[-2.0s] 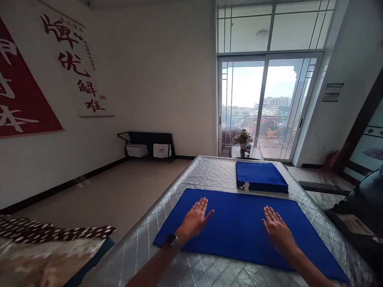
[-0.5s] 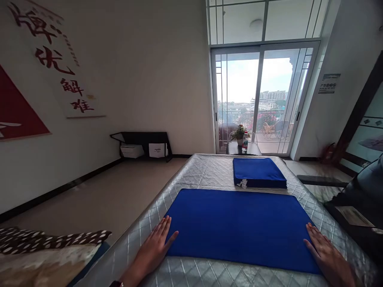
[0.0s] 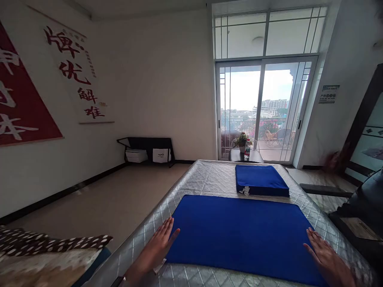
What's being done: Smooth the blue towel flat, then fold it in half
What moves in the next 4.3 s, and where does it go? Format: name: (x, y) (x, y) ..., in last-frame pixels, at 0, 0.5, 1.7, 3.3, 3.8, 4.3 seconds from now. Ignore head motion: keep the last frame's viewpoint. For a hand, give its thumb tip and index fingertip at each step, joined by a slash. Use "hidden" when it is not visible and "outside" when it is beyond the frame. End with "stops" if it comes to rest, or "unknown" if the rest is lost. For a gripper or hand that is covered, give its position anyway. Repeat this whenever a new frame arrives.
left hand: (177, 231)/(178, 217) (243, 225)/(241, 211) (182, 215)/(178, 205) (220, 205)/(216, 197) (195, 202)/(190, 195) unknown
right hand: (305, 248)/(303, 233) (239, 219)/(242, 209) (302, 234)/(302, 220) (260, 209)/(261, 202) (289, 213)/(291, 205) (295, 219)/(294, 209)

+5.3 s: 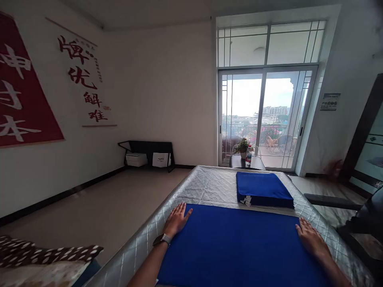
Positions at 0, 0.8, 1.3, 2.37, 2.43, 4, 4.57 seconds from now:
left hand: (192, 210)/(186, 204) (238, 218)/(237, 210) (240, 220)/(237, 211) (190, 212)/(186, 204) (190, 212)/(187, 204) (192, 219)/(188, 210) (189, 220)/(184, 211)
right hand: (300, 231)/(300, 222) (243, 220)/(240, 211) (239, 222)/(238, 212) (297, 230)/(292, 220) (297, 230)/(292, 220) (298, 234)/(298, 225) (301, 235)/(301, 225)

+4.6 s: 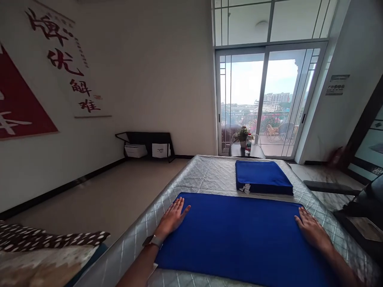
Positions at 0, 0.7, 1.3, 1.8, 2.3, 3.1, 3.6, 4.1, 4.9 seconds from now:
left hand: (188, 209)/(183, 200) (227, 220)/(223, 207) (239, 230)/(237, 215) unknown
right hand: (298, 221)/(299, 211) (250, 225)/(251, 213) (239, 231)/(240, 217) (312, 250)/(306, 235) (315, 250)/(311, 234) (238, 250)/(240, 231) (325, 270)/(317, 248) (291, 243)/(286, 227) (240, 223)/(242, 210)

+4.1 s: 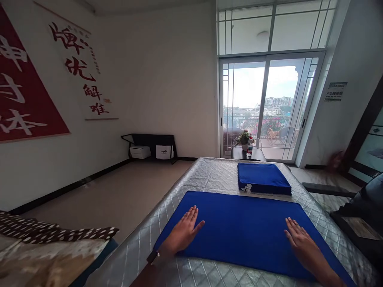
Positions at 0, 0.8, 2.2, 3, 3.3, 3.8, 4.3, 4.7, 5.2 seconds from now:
left hand: (202, 224)/(198, 211) (242, 220)/(238, 208) (243, 207)/(241, 199) (197, 199)/(192, 193) (196, 200)/(191, 193) (194, 199)/(192, 193) (227, 202)/(228, 194) (240, 205)/(240, 198) (225, 204)/(225, 196)
right hand: (288, 235)/(283, 223) (242, 218)/(244, 208) (241, 208)/(240, 198) (297, 215)/(297, 207) (298, 216)/(298, 207) (298, 214)/(298, 206) (254, 205)/(253, 197) (241, 206)/(241, 198) (255, 207)/(256, 199)

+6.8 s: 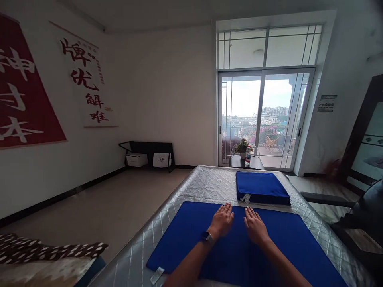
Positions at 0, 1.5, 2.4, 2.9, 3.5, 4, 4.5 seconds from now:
right hand: (247, 219)/(246, 209) (297, 227)/(299, 218) (240, 231)/(240, 219) (299, 246)/(297, 233) (306, 247)/(305, 235) (276, 246)/(274, 231) (237, 254)/(237, 238)

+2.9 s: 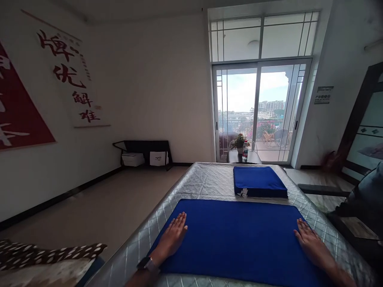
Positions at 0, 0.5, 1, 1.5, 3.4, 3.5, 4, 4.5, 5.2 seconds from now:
left hand: (185, 227)/(187, 216) (173, 230)/(175, 218) (201, 236)/(203, 221) (241, 253)/(240, 232) (185, 234)/(189, 230) (209, 220)/(213, 221) (237, 208)/(238, 202) (236, 210)/(237, 202) (237, 211)/(237, 202)
right hand: (297, 237)/(295, 225) (304, 237)/(303, 226) (274, 239)/(272, 224) (235, 248)/(235, 232) (305, 243)/(297, 237) (274, 225)/(267, 220) (240, 210)/(238, 202) stops

